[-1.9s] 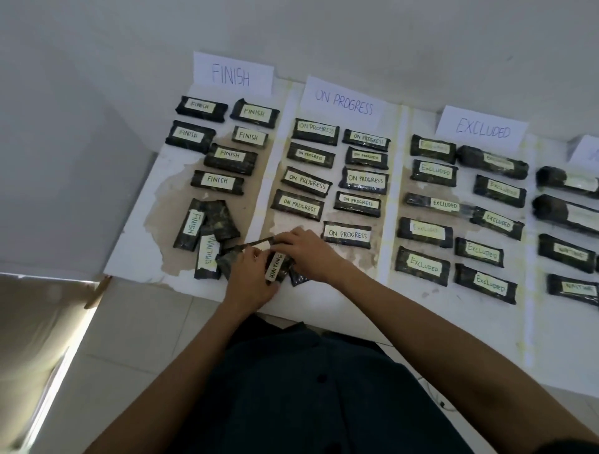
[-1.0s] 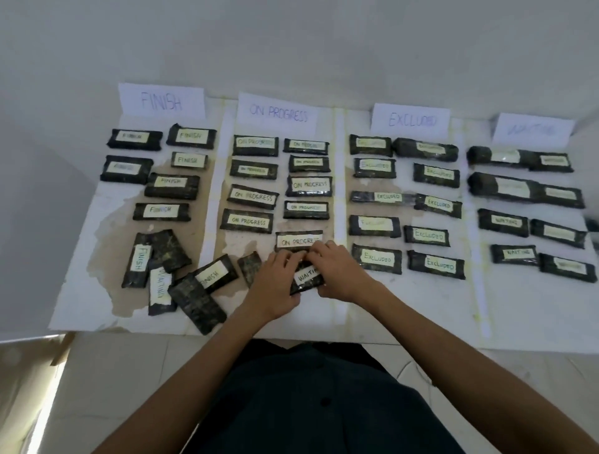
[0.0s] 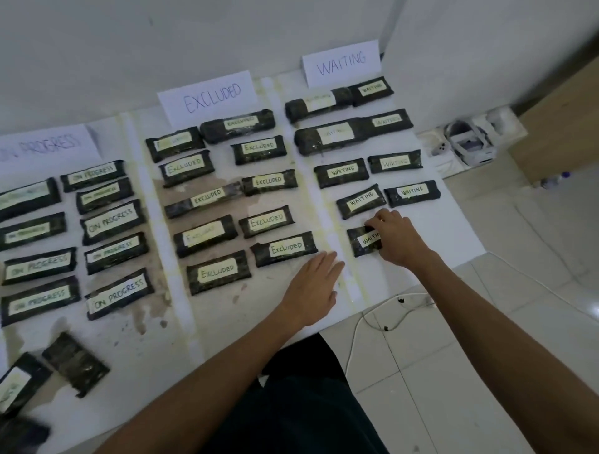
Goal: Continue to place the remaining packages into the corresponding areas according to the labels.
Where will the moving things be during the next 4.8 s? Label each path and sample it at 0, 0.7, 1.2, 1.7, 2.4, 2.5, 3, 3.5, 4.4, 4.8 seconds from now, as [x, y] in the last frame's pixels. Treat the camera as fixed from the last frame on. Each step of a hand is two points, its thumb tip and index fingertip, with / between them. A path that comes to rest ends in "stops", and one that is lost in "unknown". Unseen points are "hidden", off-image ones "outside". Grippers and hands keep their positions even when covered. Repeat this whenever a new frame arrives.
black package labeled FINISH: [76, 363] [76, 363] [59, 360] [60, 362] [70, 360] [59, 363] outside outside outside outside
left hand: [334, 290]/[338, 261] [253, 301]/[258, 280] [110, 364]/[72, 353] [56, 379]/[44, 360] [67, 378]/[48, 361] [58, 379]/[45, 363] outside outside outside outside
right hand: [381, 246]/[368, 223] [272, 278]/[260, 244] [129, 341]/[109, 320] [134, 360]/[121, 335] [81, 365]/[81, 337] [52, 384]/[53, 348] outside outside outside outside

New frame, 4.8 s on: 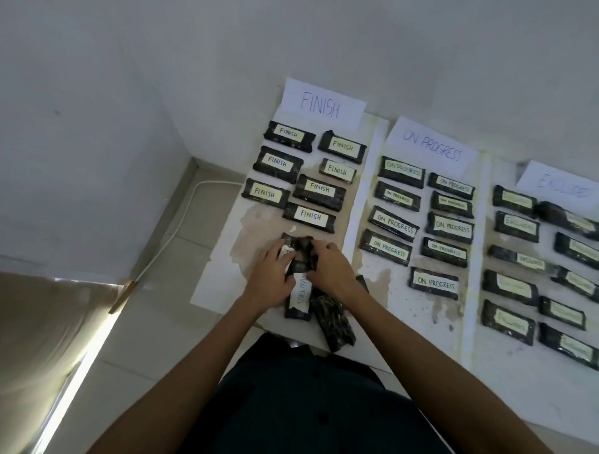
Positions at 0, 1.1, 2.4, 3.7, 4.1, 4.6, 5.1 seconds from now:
black package labeled FINISH: [304, 253] [320, 243] [318, 248] stops
slim black package labeled FINISH: [284, 253] [284, 260] [259, 232] stops
wide black package labeled WAITING: [299, 295] [299, 295] [299, 295] [316, 283] [382, 295] [477, 332] outside
left hand: [290, 276]/[293, 251] [285, 250]/[279, 232] [262, 240]/[237, 226] [322, 296]/[313, 286] [371, 292]/[354, 276] [456, 316]/[454, 293] [578, 381]/[587, 349]
right hand: [308, 272]/[312, 246] [321, 257]/[325, 227] [273, 251]/[272, 229] [338, 321]/[343, 277] [387, 314]/[388, 276] [478, 353]/[482, 315] outside

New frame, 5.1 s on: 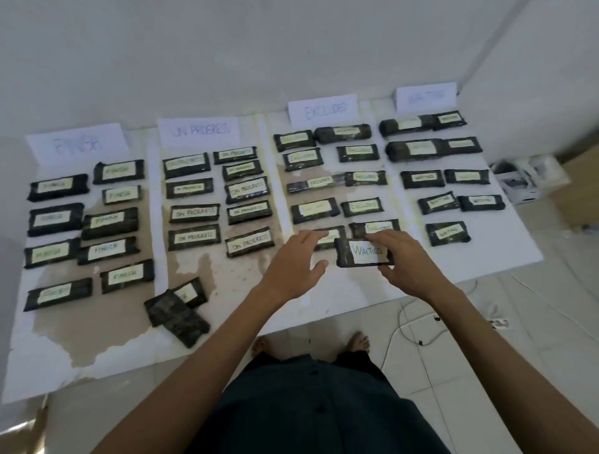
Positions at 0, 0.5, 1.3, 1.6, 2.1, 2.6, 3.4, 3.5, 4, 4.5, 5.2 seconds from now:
wide black package labeled WAITING: [364, 252] [475, 242] [496, 231] [494, 230] [494, 230] hidden hidden hidden hidden hidden hidden
black package labeled ON PROGRESS: [180, 318] [180, 318] [180, 318] [180, 318] [180, 318] [166, 309] [155, 305] [171, 300] [242, 270] [264, 272] [264, 272]
black package labeled FINISH: [183, 296] [183, 296] [183, 296] [183, 296] [183, 296] [183, 296] [183, 296] [183, 296] [183, 296] [167, 297] [92, 314]
left hand: [327, 258]/[327, 230] [424, 260]/[429, 236] [430, 268]/[433, 248] [398, 264]/[399, 245] [279, 286]/[278, 270] [191, 317]/[151, 315] [141, 323]/[127, 313] [157, 317]/[129, 308] [203, 303]/[190, 285] [151, 318]/[133, 302] [64, 332]/[52, 312]
right hand: [382, 266]/[369, 236] [499, 256]/[480, 232] [495, 242]/[488, 214] [438, 246]/[427, 220] [307, 266]/[290, 246] [191, 305]/[173, 289] [147, 323]/[151, 289] [157, 333]/[163, 295] [244, 285]/[232, 263] [191, 299]/[174, 273] [93, 329]/[94, 303]

